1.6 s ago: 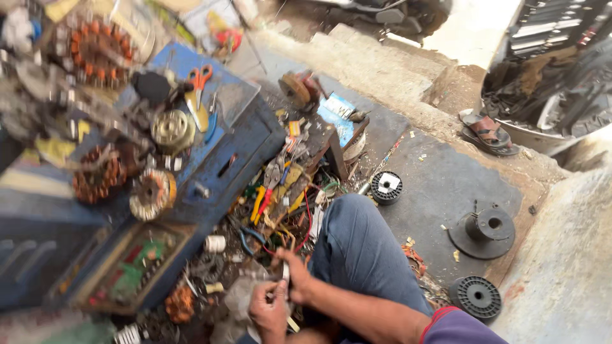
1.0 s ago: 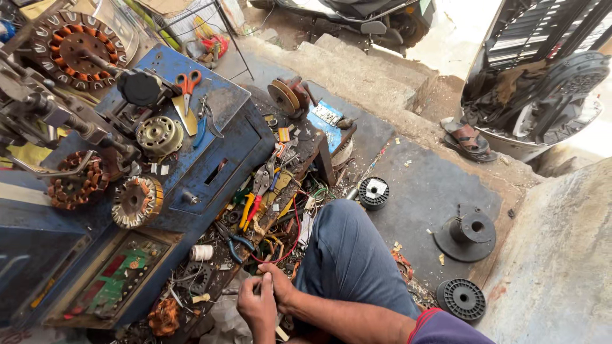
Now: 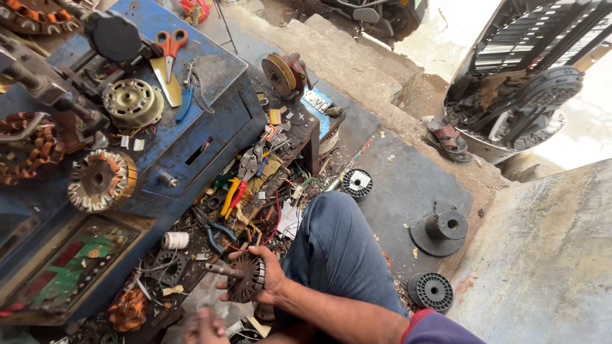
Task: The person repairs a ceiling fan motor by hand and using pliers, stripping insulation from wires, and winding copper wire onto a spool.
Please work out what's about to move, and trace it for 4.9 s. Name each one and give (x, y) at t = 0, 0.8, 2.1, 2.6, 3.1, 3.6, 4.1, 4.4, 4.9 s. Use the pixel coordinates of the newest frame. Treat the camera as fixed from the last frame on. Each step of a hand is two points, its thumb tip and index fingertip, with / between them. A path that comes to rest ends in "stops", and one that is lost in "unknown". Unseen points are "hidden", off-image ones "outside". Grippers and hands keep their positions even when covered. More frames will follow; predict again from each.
slotted metal stator core with shaft: (246, 277) (248, 275) (244, 266) (244, 273) (243, 289) (243, 286) (247, 298) (243, 283) (254, 266)
left hand: (221, 295)/(215, 302) (241, 290)/(235, 297) (246, 282)/(241, 292) (236, 288)/(226, 296) (210, 291)/(206, 298) (211, 296)/(210, 302) (218, 293)/(210, 298) (207, 301)/(206, 304) (243, 277)/(237, 280)
right hand: (253, 246)/(231, 256) (253, 249)/(229, 255) (251, 238)/(223, 248) (250, 243)/(217, 254) (243, 257)/(212, 273) (247, 254)/(214, 269) (246, 259)/(219, 290) (244, 244)/(216, 268) (249, 243)/(241, 254)

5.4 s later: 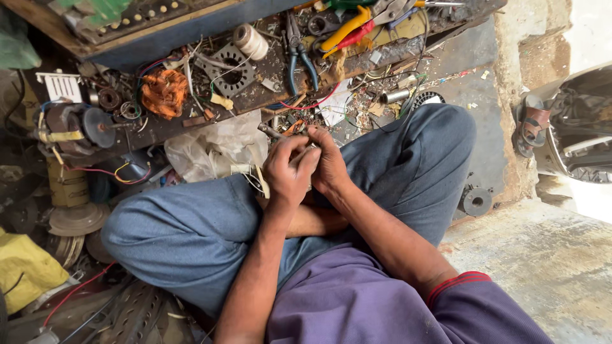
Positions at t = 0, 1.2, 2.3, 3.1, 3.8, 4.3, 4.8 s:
slotted metal stator core with shaft: (302, 149) (321, 145) (323, 145) (329, 147) (330, 145) (333, 133) (327, 138)
left hand: (316, 151)/(303, 144) (324, 148)/(309, 154) (324, 145)/(312, 149) (330, 147)/(316, 149) (333, 149)/(318, 152) (318, 155)/(310, 151) (326, 146)/(316, 149)
right hand: (315, 132)/(310, 132) (336, 123)/(323, 132) (339, 119)/(327, 135) (344, 126)/(327, 139) (343, 126)/(326, 135) (351, 114)/(332, 128) (341, 115)/(327, 134)

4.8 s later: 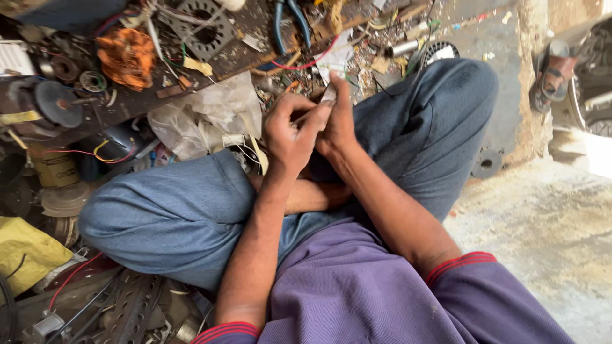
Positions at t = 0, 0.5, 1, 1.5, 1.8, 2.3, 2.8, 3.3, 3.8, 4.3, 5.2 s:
slotted metal stator core with shaft: (323, 100) (326, 101) (320, 103) (313, 114) (311, 113) (320, 110) (330, 111) (325, 121) (304, 159) (299, 180) (312, 131)
left hand: (322, 111)/(310, 114) (322, 113)/(313, 113) (324, 115)/(309, 123) (321, 119)/(309, 128) (322, 111)/(308, 121) (256, 106)/(253, 111) (300, 115)/(285, 124) (244, 111)/(245, 105) (219, 126)/(239, 147) (228, 144)/(245, 154) (309, 136)/(291, 142)
right hand: (339, 72)/(323, 95) (352, 70)/(327, 77) (330, 72)/(310, 86) (325, 78)/(312, 89) (321, 78)/(311, 91) (339, 71)/(309, 88) (367, 66)/(307, 64) (359, 73)/(297, 73) (318, 102)/(277, 123) (313, 199)/(290, 141) (300, 161)/(317, 101)

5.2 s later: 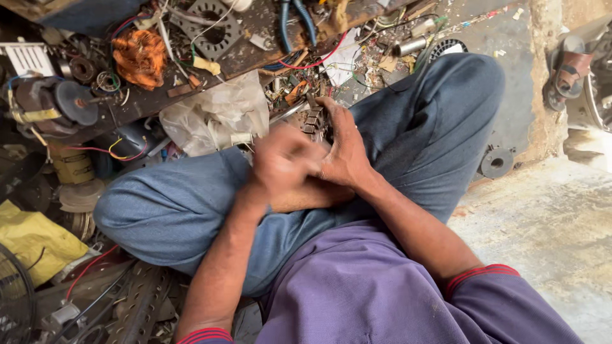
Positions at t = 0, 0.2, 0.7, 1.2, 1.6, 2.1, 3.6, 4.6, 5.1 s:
slotted metal stator core with shaft: (316, 129) (313, 131) (318, 130) (318, 128) (325, 139) (323, 149) (346, 141) (335, 145) (295, 151)
left hand: (312, 132)/(295, 138) (300, 121)/(288, 134) (309, 141)/(291, 152) (301, 137)/(283, 143) (259, 125)/(252, 127) (263, 116)/(271, 127) (291, 124)/(282, 127) (300, 109)/(296, 79) (271, 126)/(273, 111)
right hand: (304, 158)/(321, 99) (305, 160)/(323, 99) (305, 151)/(325, 94) (302, 155)/(327, 94) (343, 139)/(315, 105) (350, 115)/(309, 116) (373, 118)/(334, 99) (356, 130)/(324, 107) (323, 119)/(313, 102)

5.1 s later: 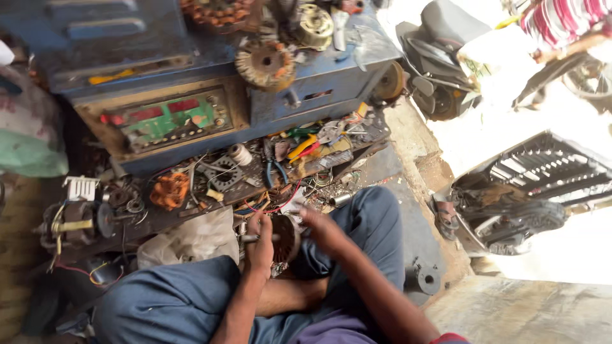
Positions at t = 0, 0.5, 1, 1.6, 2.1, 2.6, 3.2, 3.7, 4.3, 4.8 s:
slotted metal stator core with shaft: (282, 238) (279, 218) (280, 219) (280, 217) (280, 221) (282, 219) (278, 212) (283, 214) (261, 205) (261, 210)
left hand: (266, 216)/(266, 209) (259, 205)/(265, 202) (262, 205)/(267, 202) (263, 205)/(267, 202) (266, 205)/(268, 202) (266, 204)/(270, 201) (256, 198)/(262, 195) (264, 198)/(286, 197) (245, 197)/(263, 195) (245, 199)/(261, 197)
right hand: (306, 208)/(296, 201) (294, 145)/(302, 136) (300, 131)/(305, 133) (346, 92)/(353, 94) (341, 93)/(341, 92) (331, 98)/(338, 90) (308, 227)/(308, 215) (306, 219)/(280, 225) (435, 219)/(403, 203) (417, 224)/(389, 205)

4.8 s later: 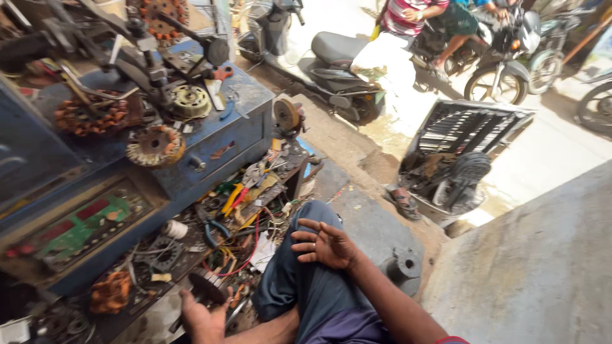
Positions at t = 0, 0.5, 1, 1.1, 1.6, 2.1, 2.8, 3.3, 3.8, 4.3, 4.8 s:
slotted metal stator core with shaft: (206, 290) (212, 285) (210, 287) (211, 286) (234, 285) (254, 273) (231, 288) (222, 278) (234, 288) (236, 282) (204, 233)
left hand: (183, 290)/(200, 278) (185, 288)/(201, 278) (184, 290)/(201, 279) (186, 292)/(202, 281) (213, 277)/(224, 271) (255, 285)/(243, 270) (221, 286)/(215, 284) (216, 284)/(210, 280) (213, 285)/(214, 284) (235, 285)/(222, 278) (229, 284)/(214, 279)
right hand: (323, 222)/(298, 220) (324, 219)/(300, 217) (373, 184)/(369, 180) (387, 172)/(386, 166) (242, 263)/(230, 269) (261, 246)/(237, 258) (241, 276)/(236, 271) (240, 273)/(235, 268) (250, 259)/(242, 263) (243, 263)/(235, 275) (190, 254)/(213, 212)

